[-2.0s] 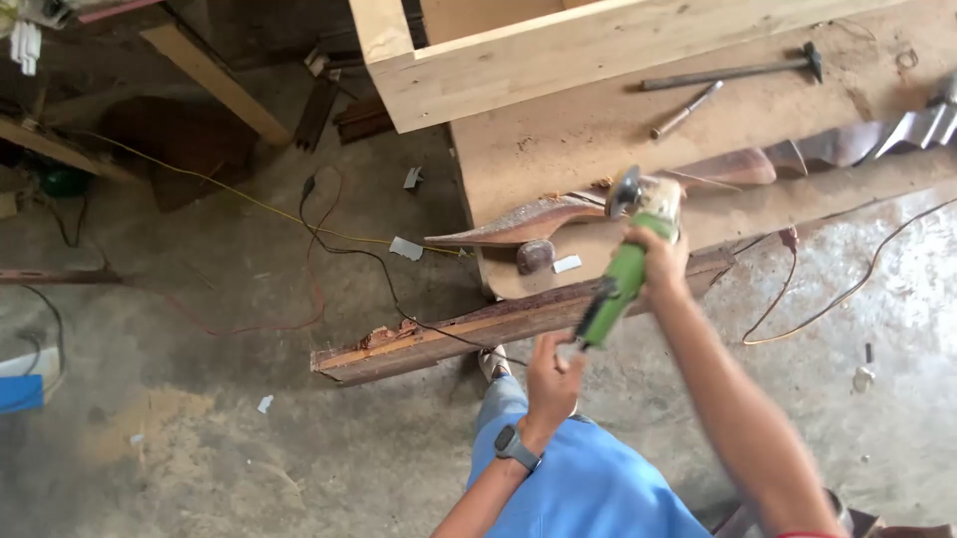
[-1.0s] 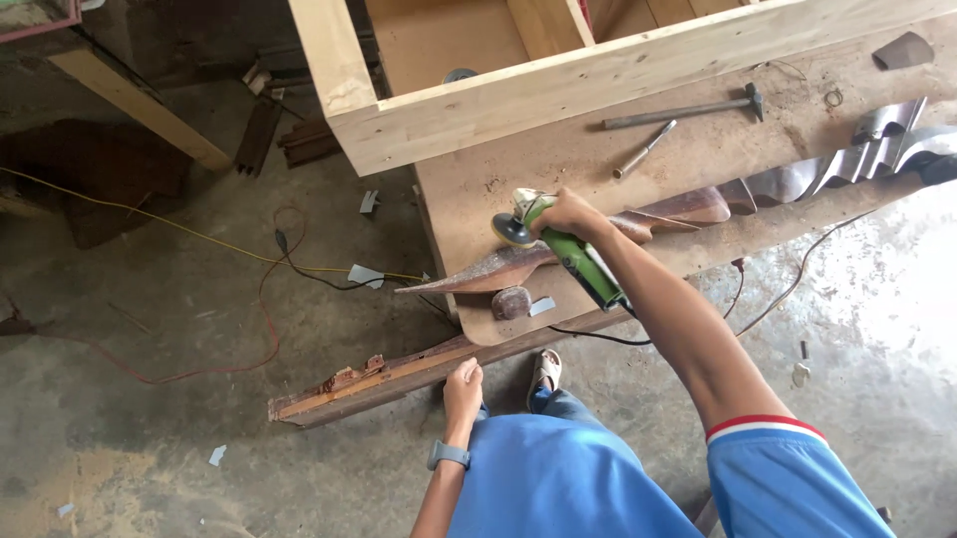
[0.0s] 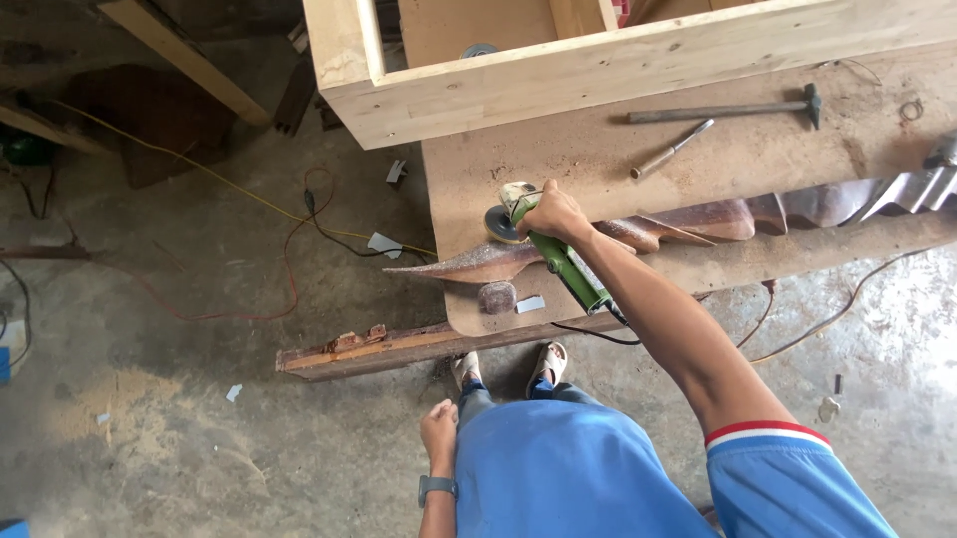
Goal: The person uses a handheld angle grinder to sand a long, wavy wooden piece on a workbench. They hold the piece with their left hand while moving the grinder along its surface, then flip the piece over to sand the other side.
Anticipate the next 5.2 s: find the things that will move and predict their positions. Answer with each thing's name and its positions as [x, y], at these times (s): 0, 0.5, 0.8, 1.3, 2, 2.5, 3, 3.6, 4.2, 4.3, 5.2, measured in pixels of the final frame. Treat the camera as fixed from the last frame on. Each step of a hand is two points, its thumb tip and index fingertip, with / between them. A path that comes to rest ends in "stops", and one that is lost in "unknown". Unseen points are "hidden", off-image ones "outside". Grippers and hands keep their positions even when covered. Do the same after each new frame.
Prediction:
green angle grinder: [553, 245] [559, 237] [555, 248] [549, 256] [553, 254] [550, 257] [552, 255] [541, 257] [538, 259] [531, 261] [526, 265]
left hand: [454, 409]/[449, 398] [461, 346]/[450, 339] [467, 329]/[457, 329] [466, 329]/[457, 332] [466, 329]/[466, 330] [467, 330]/[466, 331] [412, 305]/[386, 291] [435, 338]/[422, 320] [392, 457]/[388, 450] [391, 470]/[388, 462] [392, 453]/[390, 446]
right hand: [517, 235]/[545, 197] [518, 239]/[543, 189] [513, 246]/[541, 201] [509, 247]/[537, 204] [510, 250]/[541, 206] [508, 249]/[539, 206] [511, 249]/[541, 207] [494, 253]/[523, 212] [502, 250]/[532, 209] [496, 254]/[521, 212] [498, 262]/[511, 217]

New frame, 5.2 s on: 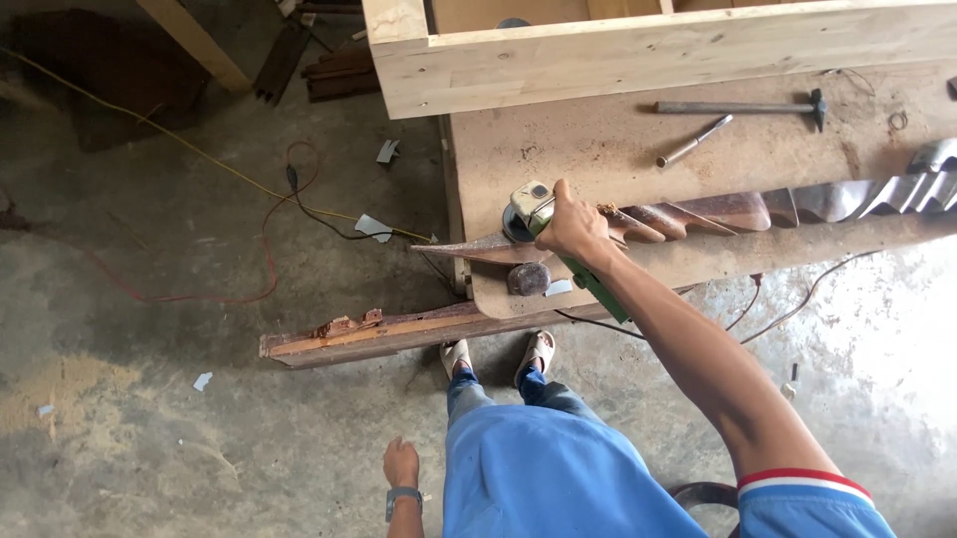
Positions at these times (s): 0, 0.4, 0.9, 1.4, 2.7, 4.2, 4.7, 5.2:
green angle grinder: [571, 250] [594, 241] [600, 229] [586, 240] [600, 210] stops
left hand: [404, 442]/[398, 436] [403, 433]/[398, 426] [394, 443]/[389, 436] [406, 444]/[404, 439] [517, 320]/[505, 291] stops
right hand: [543, 246]/[558, 201] [565, 234]/[586, 185] [570, 211]/[593, 186] [554, 225]/[580, 191] [570, 216]/[577, 167] stops

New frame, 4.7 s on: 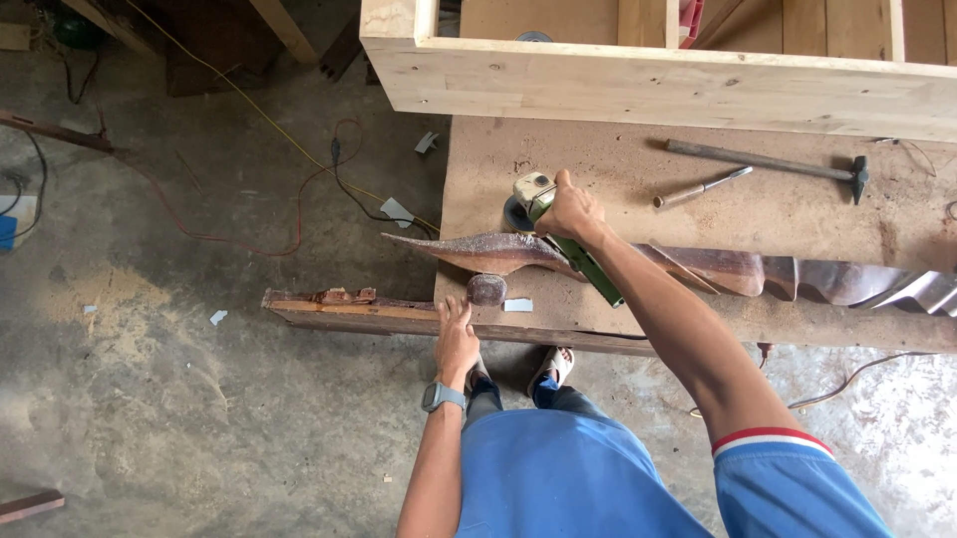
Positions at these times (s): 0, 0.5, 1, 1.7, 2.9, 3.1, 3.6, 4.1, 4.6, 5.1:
green angle grinder: [565, 238] [562, 237] [562, 237] [579, 245] [589, 256] [587, 256] stops
right hand: [537, 234]/[554, 190] [533, 233]/[551, 189] [532, 235]/[549, 190] [544, 245]/[566, 195] [560, 254]/[581, 206] [559, 252]/[578, 207] [554, 248]/[575, 206] [554, 241]/[574, 201] [553, 248]/[570, 203] [545, 248]/[567, 203]

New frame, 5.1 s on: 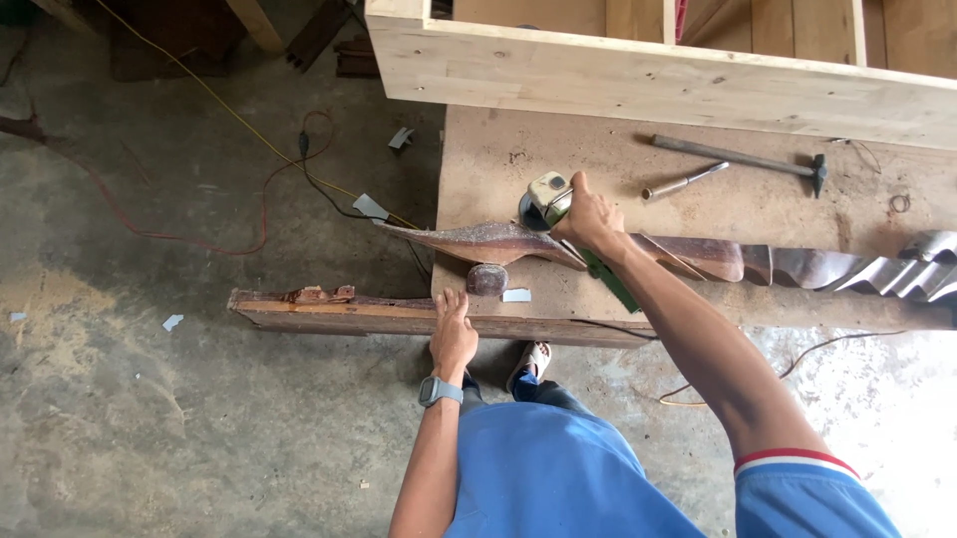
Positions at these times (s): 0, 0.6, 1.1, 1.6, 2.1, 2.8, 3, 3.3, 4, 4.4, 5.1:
green angle grinder: [583, 241] [635, 257] [632, 264] [620, 256] [625, 251] [632, 250] [627, 255] [644, 261] [677, 246] [657, 241] [650, 251]
left hand: [465, 322]/[462, 290] [466, 324]/[463, 292] [466, 323]/[463, 292] [488, 282]/[458, 268] [488, 282]/[466, 270] [487, 281]/[467, 271] [486, 281]/[466, 271] [485, 282]/[466, 272] [487, 285]/[464, 275] [500, 406]/[484, 397] [482, 501]/[480, 506]
right hand: [549, 237]/[570, 193] [600, 247]/[635, 206] [590, 252]/[631, 219] [592, 257]/[623, 227] [602, 252]/[620, 217] [597, 254]/[633, 215] [599, 258]/[630, 225] [616, 248]/[650, 210] [654, 228]/[652, 230] [632, 225]/[628, 221] [633, 238]/[638, 205]

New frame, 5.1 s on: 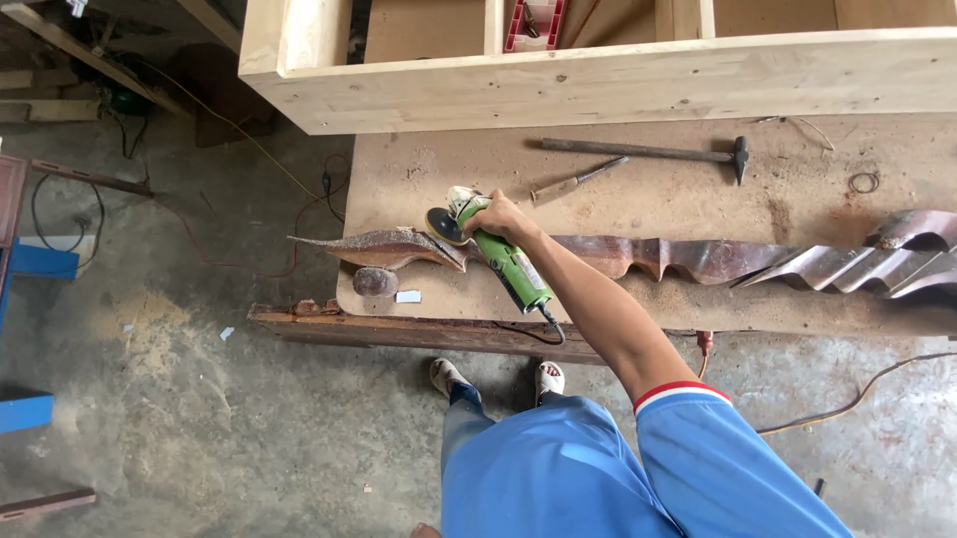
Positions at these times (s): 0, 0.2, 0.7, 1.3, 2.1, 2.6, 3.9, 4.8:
green angle grinder: [496, 248] [494, 250] [494, 232] [485, 251] [474, 246] [470, 247] [478, 261] [480, 275]
left hand: [402, 500]/[406, 507] [408, 512]/[417, 520] [373, 425]/[365, 417] [370, 289]/[357, 268] stops
right hand: [464, 236]/[487, 206] [461, 237]/[483, 207] [473, 234]/[484, 183] [454, 251]/[474, 204] [437, 246]/[466, 200] [435, 243]/[464, 199] [453, 261]/[469, 214] [451, 269]/[476, 226]

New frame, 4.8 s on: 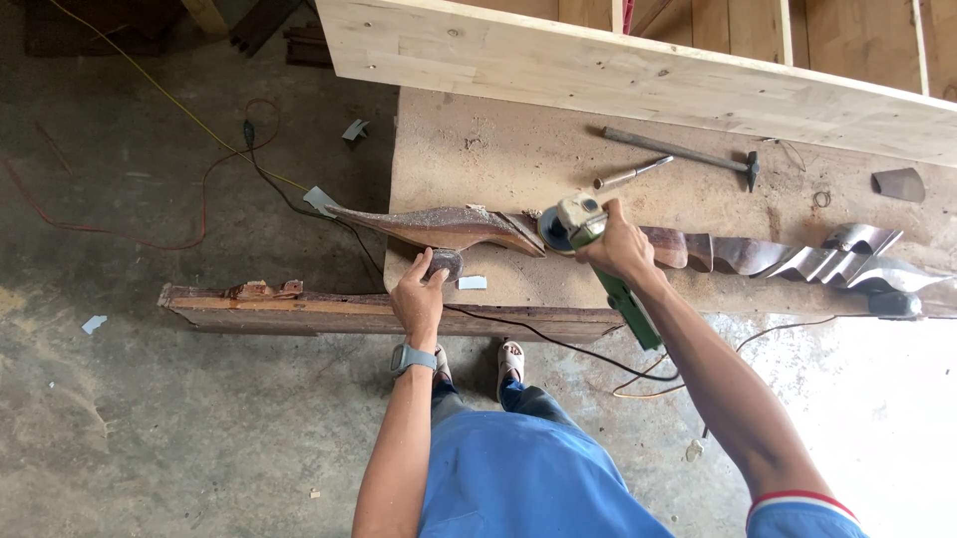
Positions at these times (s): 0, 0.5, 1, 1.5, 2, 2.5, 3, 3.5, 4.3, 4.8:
green angle grinder: [606, 266] [600, 268] [600, 269] [604, 278] [607, 282] [612, 284] [591, 254] [576, 238] [581, 237] [589, 242]
right hand: [574, 258]/[596, 216] [565, 263]/[590, 220] [568, 263]/[593, 221] [571, 270]/[599, 229] [575, 273]/[603, 233] [576, 277]/[604, 236] [559, 248]/[590, 206] [547, 243]/[573, 208] [542, 239]/[575, 199] [567, 237]/[591, 198]

